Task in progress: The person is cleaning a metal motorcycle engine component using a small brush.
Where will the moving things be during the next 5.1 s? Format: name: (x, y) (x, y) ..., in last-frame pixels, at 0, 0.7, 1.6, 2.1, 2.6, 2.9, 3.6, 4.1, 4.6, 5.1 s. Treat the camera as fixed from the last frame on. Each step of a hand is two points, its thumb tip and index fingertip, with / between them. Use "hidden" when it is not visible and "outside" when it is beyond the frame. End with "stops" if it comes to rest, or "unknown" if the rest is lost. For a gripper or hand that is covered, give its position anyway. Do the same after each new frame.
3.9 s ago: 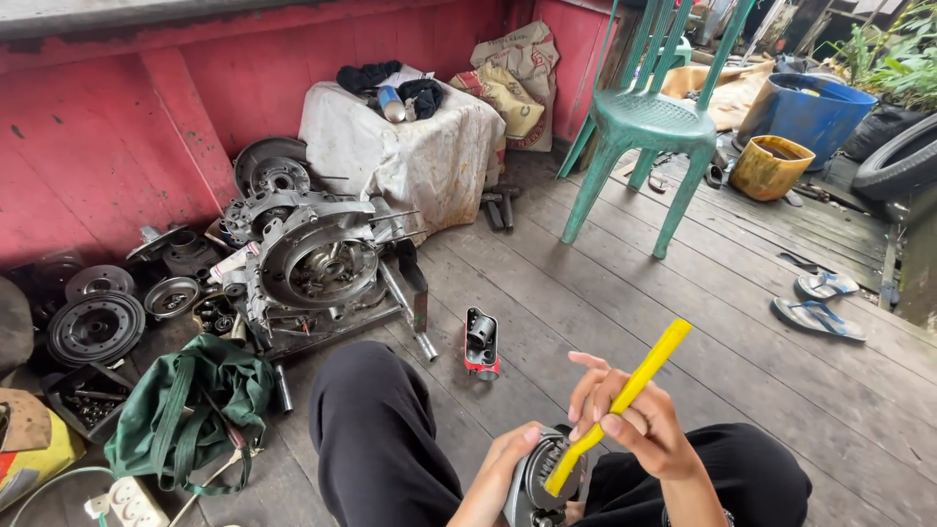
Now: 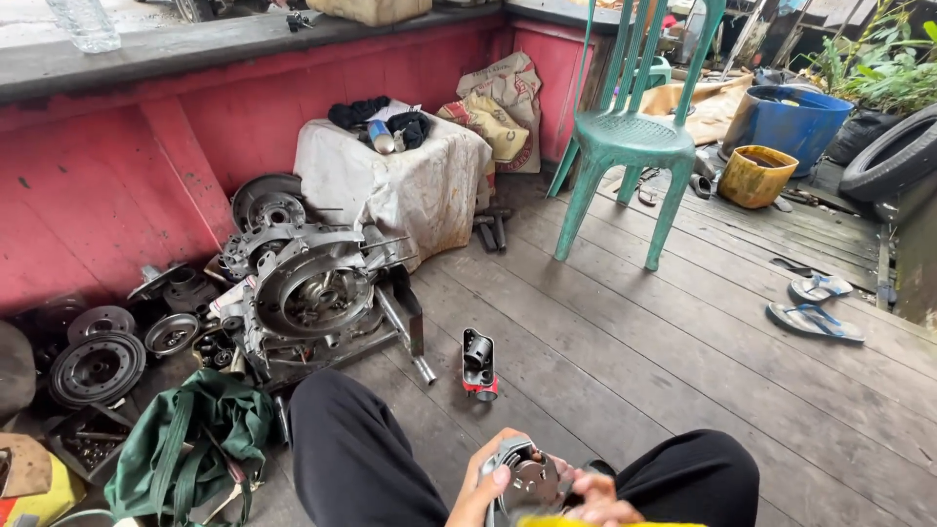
yellow-handled wire brush: hidden (618, 519) (621, 509) outside (590, 526) (587, 522) (524, 524) (617, 495) (641, 488) (609, 502)
round metal engine component with spring: (527, 483) (525, 492) (523, 493) (514, 488) (508, 486) (504, 482) (487, 483) (503, 488) (505, 499) (499, 497)
left hand: (504, 468)/(533, 457) (504, 458)/(533, 455) (522, 491)/(529, 459) (505, 476)/(518, 458) (494, 455)/(510, 448) (491, 454)/(506, 445) (478, 488)/(472, 452) (507, 512)/(494, 450) (505, 521)/(504, 466) (501, 516)/(500, 468)

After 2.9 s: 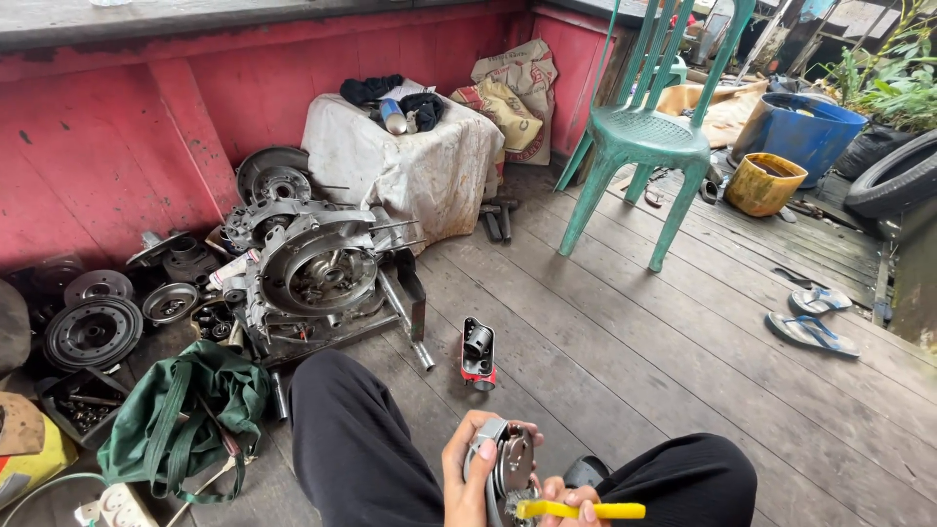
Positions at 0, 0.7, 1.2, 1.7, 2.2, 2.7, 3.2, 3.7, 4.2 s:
yellow-handled wire brush: (580, 511) (517, 510) (612, 486) (635, 480) (603, 493) (600, 498) (614, 484) (612, 506) (622, 501)
round metal engine component with spring: (504, 471) (487, 471) (504, 478) (506, 489) (500, 487) (498, 481) (508, 481) (508, 490) (517, 500)
left hand: (491, 443)/(506, 434) (478, 477)/(472, 440) (508, 502)/(496, 440) (506, 511)/(505, 455) (501, 506)/(501, 458) (495, 490)/(503, 445) (504, 493)/(512, 446) (518, 512)/(513, 457) (535, 503)/(519, 469)
right hand: (587, 502)/(574, 499) (581, 496)/(574, 498) (613, 481)/(598, 480) (644, 480)/(630, 474) (617, 486)/(593, 482) (610, 485)/(595, 487) (623, 482)/(606, 481) (617, 493)/(600, 497) (626, 495)/(610, 500)

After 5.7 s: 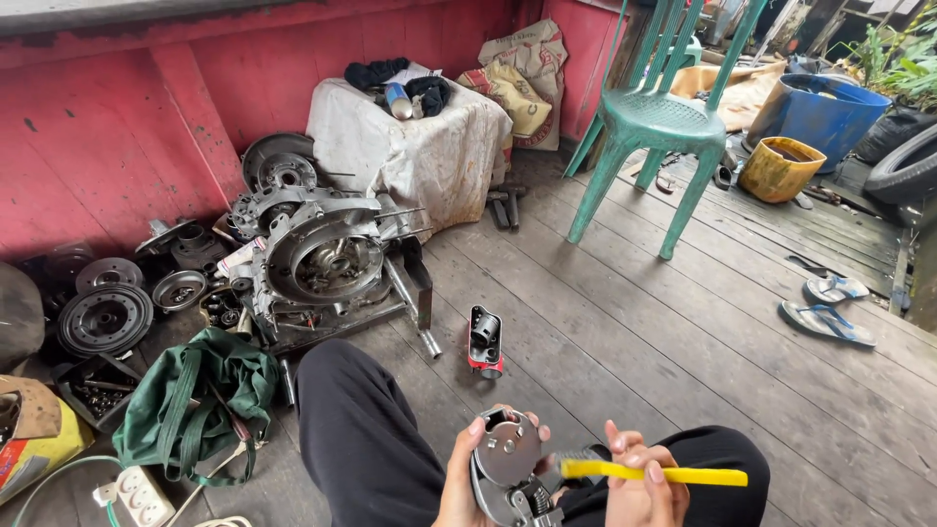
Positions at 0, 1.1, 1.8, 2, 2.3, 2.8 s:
yellow-handled wire brush: (651, 473) (648, 482) (682, 469) (672, 430) (703, 458) (710, 498)
round metal engine component with spring: (512, 468) (508, 465) (581, 467) (575, 483) (550, 462) (544, 469)
left hand: (478, 424)/(508, 416) (479, 425)/(505, 419) (537, 450)/(565, 422) (555, 526)/(574, 469) outside/(558, 401) (571, 517)/(547, 397)
right hand: (642, 472)/(630, 467) (635, 477)/(619, 478) (696, 467)/(667, 452) (683, 431)/(660, 422) (710, 452)/(676, 457) (694, 486)/(671, 485)

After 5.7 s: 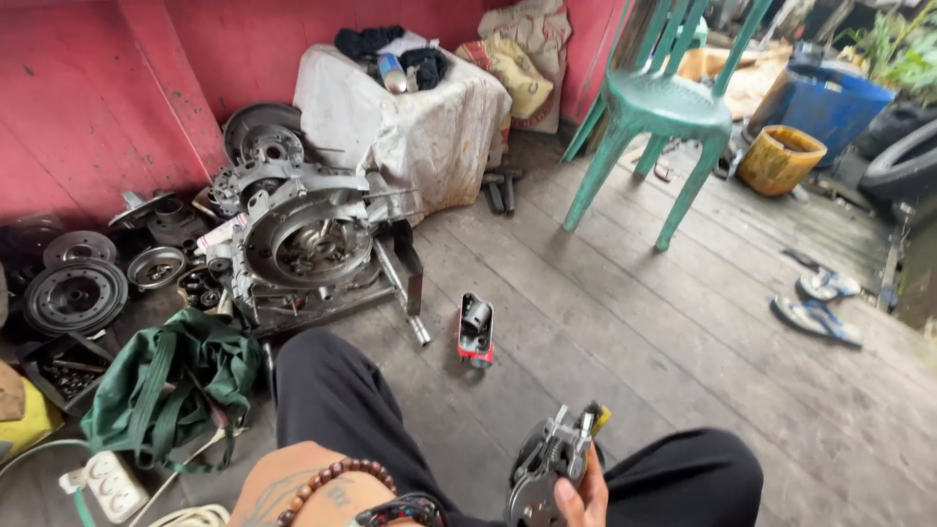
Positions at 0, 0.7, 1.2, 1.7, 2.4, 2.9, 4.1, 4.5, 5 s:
yellow-handled wire brush: (597, 422) (580, 458) (574, 459) (582, 486) (563, 483) (608, 395) (678, 349) (670, 374) (714, 347)
round metal engine component with spring: (550, 471) (549, 464) (541, 458) (494, 458) (504, 440) (517, 386) (534, 393) (532, 401) (531, 394)
right hand: (563, 488)/(573, 432) (559, 476)/(569, 424) (549, 477)/(576, 429) (592, 493)/(568, 475) (564, 483)/(562, 481) (597, 398)/(600, 394) (617, 373)/(653, 368) (617, 386)/(651, 381) (637, 364)/(671, 358)

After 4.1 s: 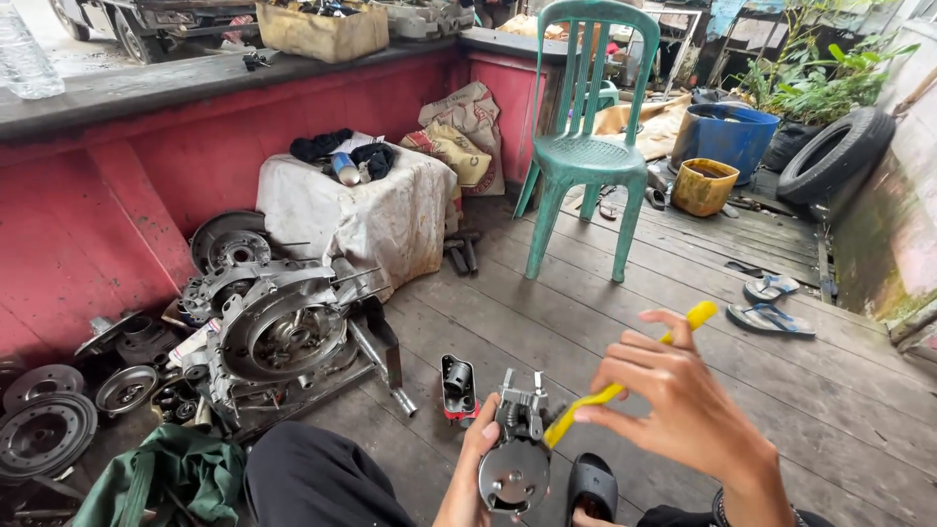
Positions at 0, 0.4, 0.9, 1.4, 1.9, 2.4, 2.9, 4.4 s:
yellow-handled wire brush: (622, 384) (621, 407) (649, 376) (659, 384) (651, 402) (685, 391) (670, 393) (626, 434)
round metal engine component with spring: (517, 451) (516, 459) (513, 452) (530, 466) (532, 473) (541, 480) (527, 459) (496, 457)
left hand: (486, 424)/(497, 399) (487, 428)/(502, 401) (486, 424)/(506, 388) (507, 446)/(534, 413) (464, 428)/(539, 412) (478, 447)/(544, 416) (520, 482)/(512, 399) (529, 476)/(482, 413)
right hand: (576, 415)/(606, 404) (579, 427)/(607, 417) (590, 403)/(617, 392) (570, 425)/(626, 413) (570, 439)/(632, 430) (588, 424)/(647, 423) (586, 406)/(636, 426) (563, 444)/(605, 452)

